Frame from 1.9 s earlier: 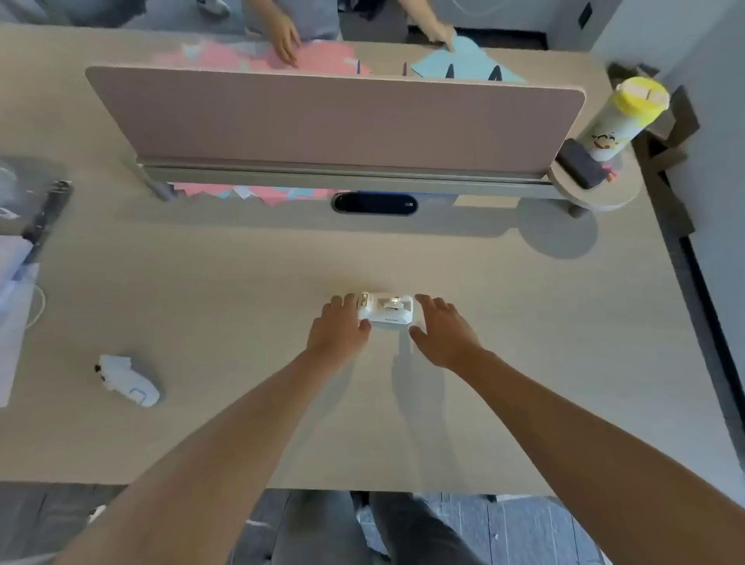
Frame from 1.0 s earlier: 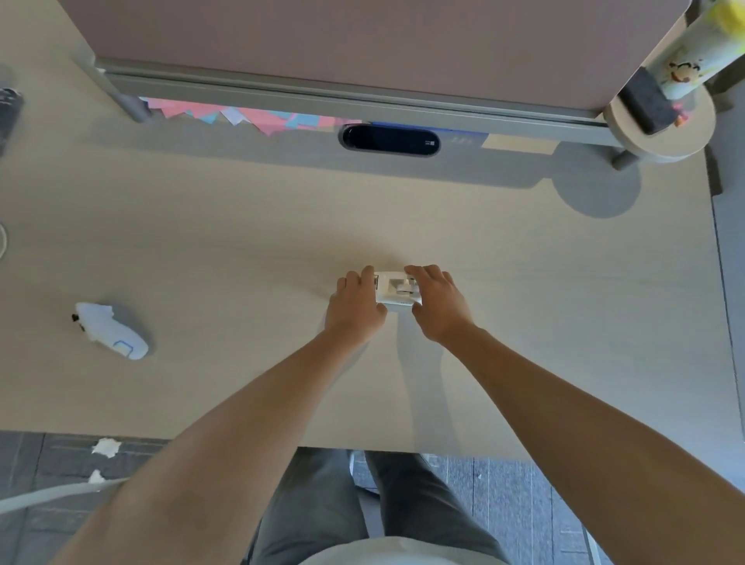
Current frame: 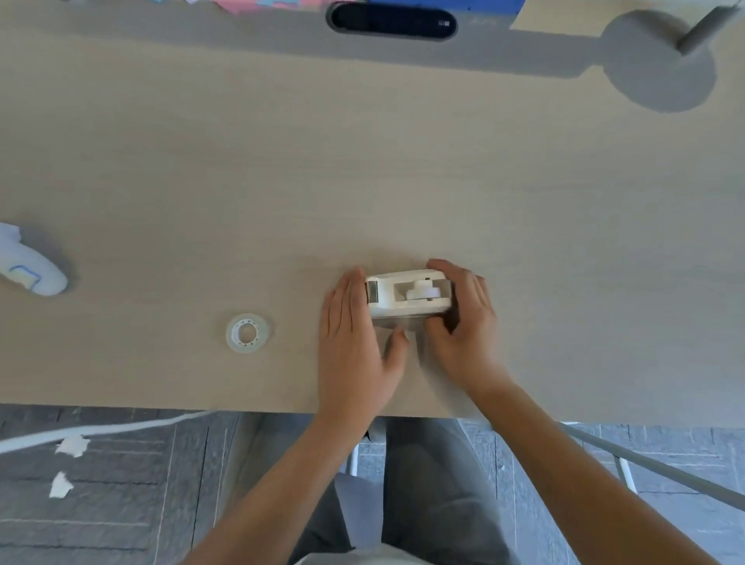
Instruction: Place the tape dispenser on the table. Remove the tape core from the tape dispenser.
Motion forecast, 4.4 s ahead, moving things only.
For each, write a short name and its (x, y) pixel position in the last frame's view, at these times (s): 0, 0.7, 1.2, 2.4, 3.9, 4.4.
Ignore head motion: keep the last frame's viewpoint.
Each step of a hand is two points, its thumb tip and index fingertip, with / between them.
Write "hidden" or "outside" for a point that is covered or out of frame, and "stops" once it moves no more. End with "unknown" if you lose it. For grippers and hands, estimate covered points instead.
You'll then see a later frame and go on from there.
white tape dispenser: (409, 295) (408, 329) (404, 339) (383, 385) stops
small white square tape core: (423, 288) (423, 288) hidden (395, 340) (376, 367) (365, 367)
empty white tape ring: (424, 294) (424, 294) (426, 301) (390, 355) (372, 384) (361, 382)
left hand: (396, 326)/(354, 273) (389, 351)/(384, 305) (399, 360)/(389, 313) (370, 386)/(375, 378) (351, 426)/(362, 399) (338, 423)/(347, 400)
right hand: (439, 319)/(433, 267) (432, 338)/(439, 291) (424, 326)/(424, 301) (405, 370)/(399, 366) (378, 417)/(364, 394) (366, 419)/(354, 398)

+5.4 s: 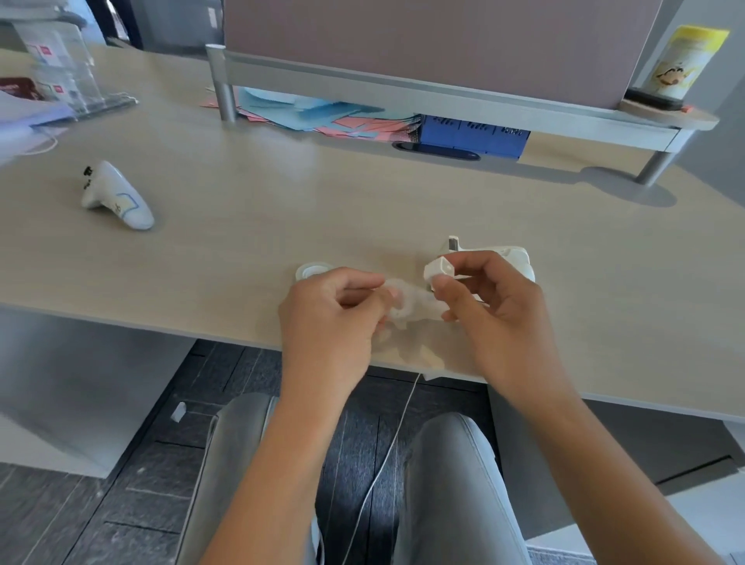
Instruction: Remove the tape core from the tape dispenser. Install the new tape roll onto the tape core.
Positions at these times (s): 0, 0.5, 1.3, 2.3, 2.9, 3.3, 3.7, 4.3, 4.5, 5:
small white square tape core: (439, 271) (407, 290) (466, 244) (498, 264) (489, 273) (487, 277) (501, 281) (511, 282) stops
empty white tape ring: (398, 299) (386, 312) stops
clear tape roll: (313, 274) (317, 283) (420, 231) (473, 262) (468, 271) (468, 274) (491, 281) (500, 283) stops
left hand: (393, 289)/(387, 282) (303, 299)/(315, 273) (409, 226)/(422, 225) (470, 265)/(489, 251) (466, 278)/(480, 265) (461, 282)/(476, 268) (492, 283)/(496, 272) (497, 293)/(494, 279) stops
right hand: (439, 278)/(438, 272) (408, 290)/(401, 278) (468, 266)/(480, 227) (501, 284)/(507, 251) (493, 291)/(499, 254) (488, 293)/(501, 261) (519, 294)/(498, 284) (537, 291)/(518, 274) (538, 291)/(518, 273) (530, 293)/(509, 277)

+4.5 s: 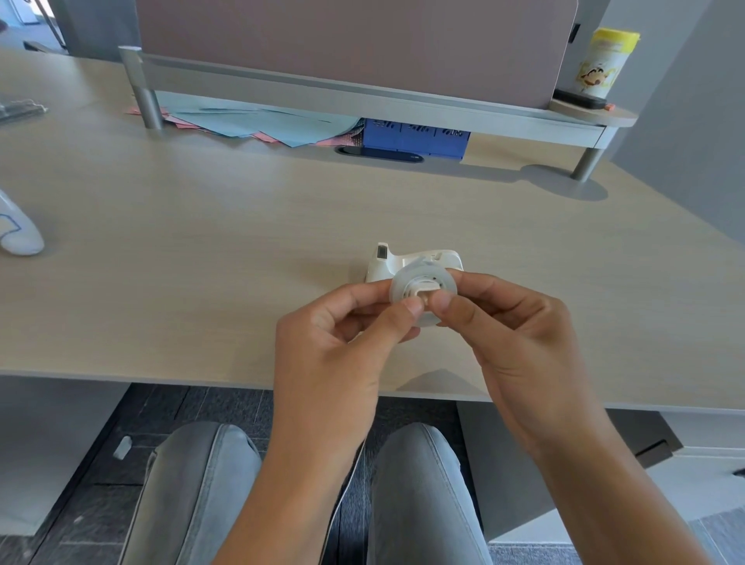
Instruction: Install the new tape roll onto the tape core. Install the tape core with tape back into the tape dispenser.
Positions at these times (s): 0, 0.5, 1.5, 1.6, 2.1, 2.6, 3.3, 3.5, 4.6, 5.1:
small white square tape core: (425, 292) (424, 295) (432, 298) (436, 294) (478, 294) (490, 333) (469, 282) (482, 256) (434, 260) (439, 262)
clear tape roll: (424, 291) (423, 295) (431, 299) (435, 296) (472, 291) (490, 330) (470, 279) (484, 253) (435, 254) (438, 256)
left hand: (415, 305)/(411, 287) (413, 307)/(408, 292) (424, 306)/(419, 293) (429, 304)/(422, 293) (446, 306)/(467, 294) (472, 328)/(479, 308) (443, 274)/(450, 259) (445, 279)/(448, 263) (460, 328)/(444, 305) (458, 328)/(442, 304)
right hand: (445, 301)/(429, 282) (441, 303)/(424, 285) (449, 305)/(434, 291) (450, 302)/(435, 290) (497, 293)/(482, 296) (520, 329)/(507, 321) (473, 282)/(472, 273) (487, 255)/(488, 248) (436, 259)/(435, 252) (446, 261)/(447, 247)

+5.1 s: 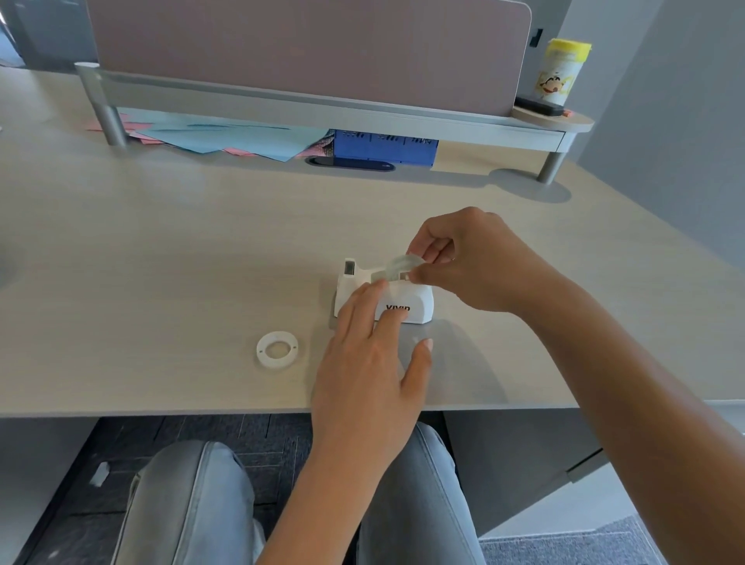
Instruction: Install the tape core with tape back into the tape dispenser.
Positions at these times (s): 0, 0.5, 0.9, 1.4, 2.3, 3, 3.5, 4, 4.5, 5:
left hand: (424, 341)/(409, 316) (424, 339)/(410, 316) (427, 345)/(408, 320) (430, 344)/(404, 305) (432, 351)/(400, 295) (438, 352)/(389, 290) (439, 355)/(388, 292) stops

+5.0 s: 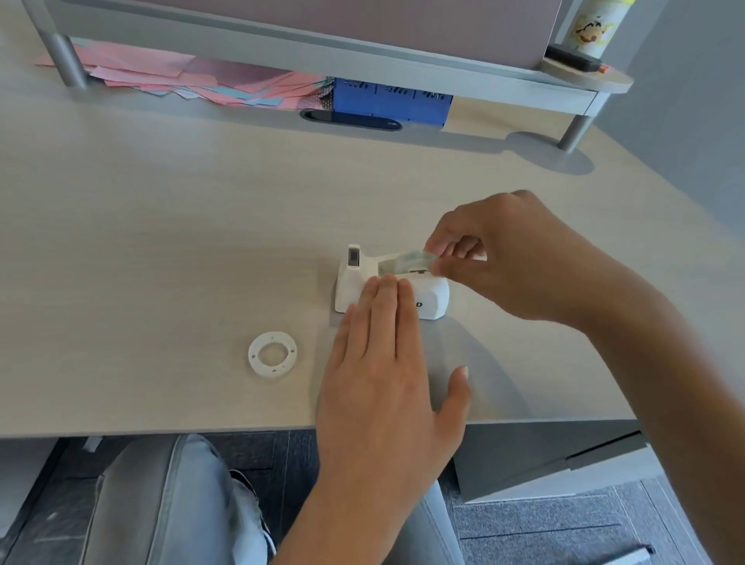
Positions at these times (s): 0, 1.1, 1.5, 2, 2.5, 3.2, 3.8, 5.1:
white tape dispenser: (391, 288) (388, 287) (393, 289) (393, 289) (393, 289) (383, 288) (385, 290) (372, 289)
clear tape roll: (410, 264) (404, 265) (413, 260) (423, 262) (430, 263) (411, 263) (407, 263) hidden
left hand: (455, 369)/(396, 293) (464, 367)/(399, 284) (407, 266)/(393, 245) (418, 249)/(414, 243) (409, 245)/(424, 250) (371, 228)/(379, 218) (304, 232)/(316, 221) (270, 245)/(280, 227)
right hand: (437, 256)/(426, 254) (437, 250)/(420, 253) (439, 261)/(437, 244) (446, 271)/(440, 256) (445, 269)/(438, 253) (411, 256)/(417, 229) (386, 267)/(396, 236) (377, 221)/(377, 217)

